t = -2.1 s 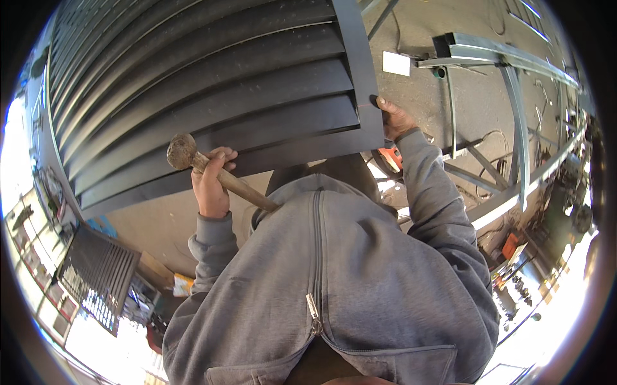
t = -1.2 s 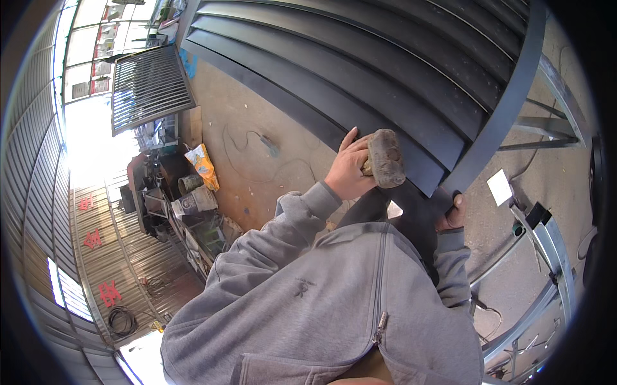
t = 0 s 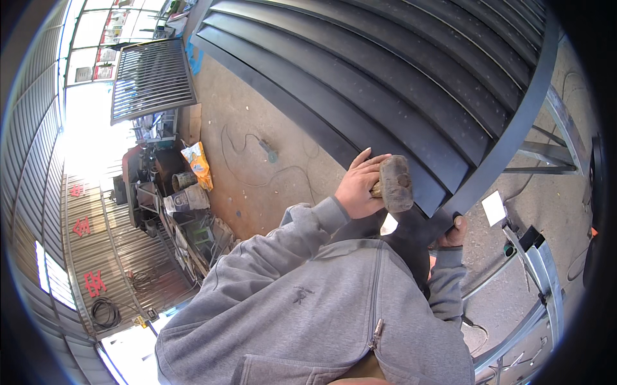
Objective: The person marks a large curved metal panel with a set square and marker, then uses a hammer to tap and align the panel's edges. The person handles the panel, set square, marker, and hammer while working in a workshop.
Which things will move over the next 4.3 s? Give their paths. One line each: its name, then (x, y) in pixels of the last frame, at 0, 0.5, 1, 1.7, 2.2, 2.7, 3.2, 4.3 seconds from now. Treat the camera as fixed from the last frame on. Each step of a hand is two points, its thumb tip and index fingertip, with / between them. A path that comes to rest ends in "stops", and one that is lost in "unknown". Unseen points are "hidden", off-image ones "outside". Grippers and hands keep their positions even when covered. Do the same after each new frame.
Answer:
wooden-handled club hammer: (389, 186) (385, 186) (395, 189) (406, 188) (416, 184) (424, 184) (428, 179) (372, 175)
long dark metal slat: (294, 99) (294, 99) (294, 99) (278, 94) (271, 90) (268, 84) (262, 85) (330, 82)
left hand: (390, 197)/(396, 179) (390, 198)/(397, 178) (389, 199)/(396, 178) (393, 198)/(399, 182) (396, 193)/(408, 175) (399, 194)/(405, 179) (398, 194)/(403, 181) (381, 200)/(385, 182)
right hand: (457, 219)/(442, 199) (458, 219)/(444, 204) (449, 207)/(452, 193) (435, 201)/(471, 191) (443, 197)/(471, 191) (452, 195)/(480, 194) (479, 203)/(463, 194) (439, 195)/(427, 195)

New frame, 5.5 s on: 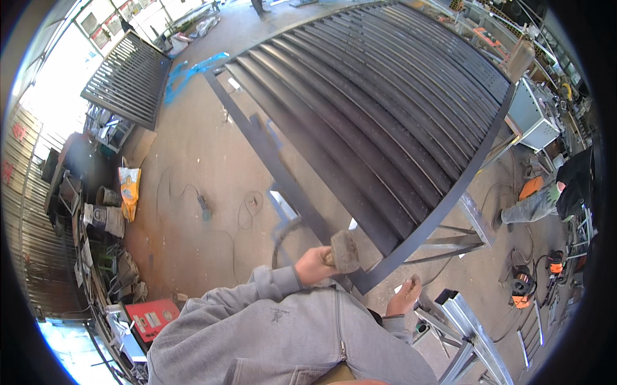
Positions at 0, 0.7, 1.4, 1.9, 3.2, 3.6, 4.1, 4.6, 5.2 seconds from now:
wooden-handled club hammer: (339, 254) (269, 232) (188, 211) (168, 155) (186, 81) (195, 74) (199, 72) (204, 78) (212, 84)
left hand: (344, 269)/(343, 258) (277, 243)/(276, 234) (200, 213)/(198, 211) (178, 154)/(178, 154) (189, 84)/(190, 84) (198, 78)/(199, 80) (203, 77)/(204, 78) (208, 80)/(209, 82) (214, 86)/(217, 87)
right hand: (403, 281)/(410, 276) (333, 249)/(344, 227) (271, 156)/(278, 138) (236, 116)/(242, 102) (212, 91)/(223, 82) (208, 87)/(219, 81) (215, 81)/(222, 82) (218, 84)/(220, 90) (224, 91)/(226, 95)

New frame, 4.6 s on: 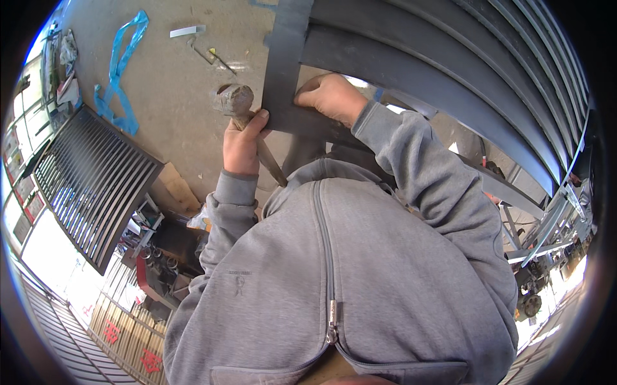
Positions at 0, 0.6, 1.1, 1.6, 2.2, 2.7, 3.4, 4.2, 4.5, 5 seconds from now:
wooden-handled club hammer: (243, 117) (260, 103) (242, 98) (234, 93) (235, 109) (234, 114) (233, 92) (194, 78) (232, 119) (250, 125)
left hand: (262, 113)/(259, 111) (280, 105)/(276, 98) (256, 96)/(248, 91) (251, 91)/(245, 87) (250, 109)/(251, 103) (252, 115)/(249, 111) (247, 98)/(243, 90) (209, 77)/(207, 79) (247, 118)/(242, 118) (272, 116)/(267, 115)
right hand: (298, 101)/(300, 100) (308, 95)/(310, 93) (282, 89)/(290, 87) (276, 101)/(284, 94) (301, 135)/(305, 108) (315, 140)/(316, 109) (282, 125)/(286, 99) (282, 103)/(289, 86) (281, 102)/(284, 80) (276, 102)/(279, 75)

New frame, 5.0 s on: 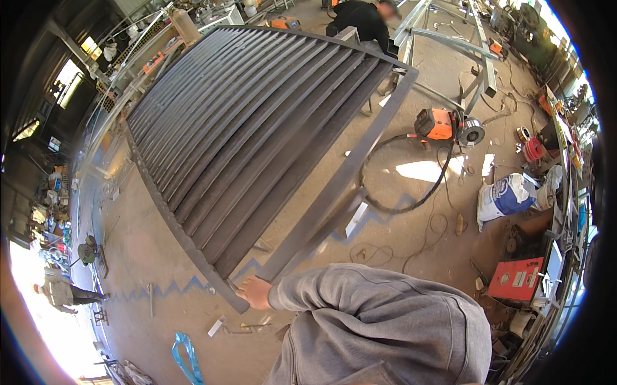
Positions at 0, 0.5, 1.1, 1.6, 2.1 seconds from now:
wooden-handled club hammer: (283, 332) (284, 331) (288, 332) (309, 343) (306, 345)
left hand: (288, 317)/(286, 319) (288, 315)/(286, 318) (293, 321)/(291, 324) (318, 347)/(314, 352) (313, 336)/(309, 337)

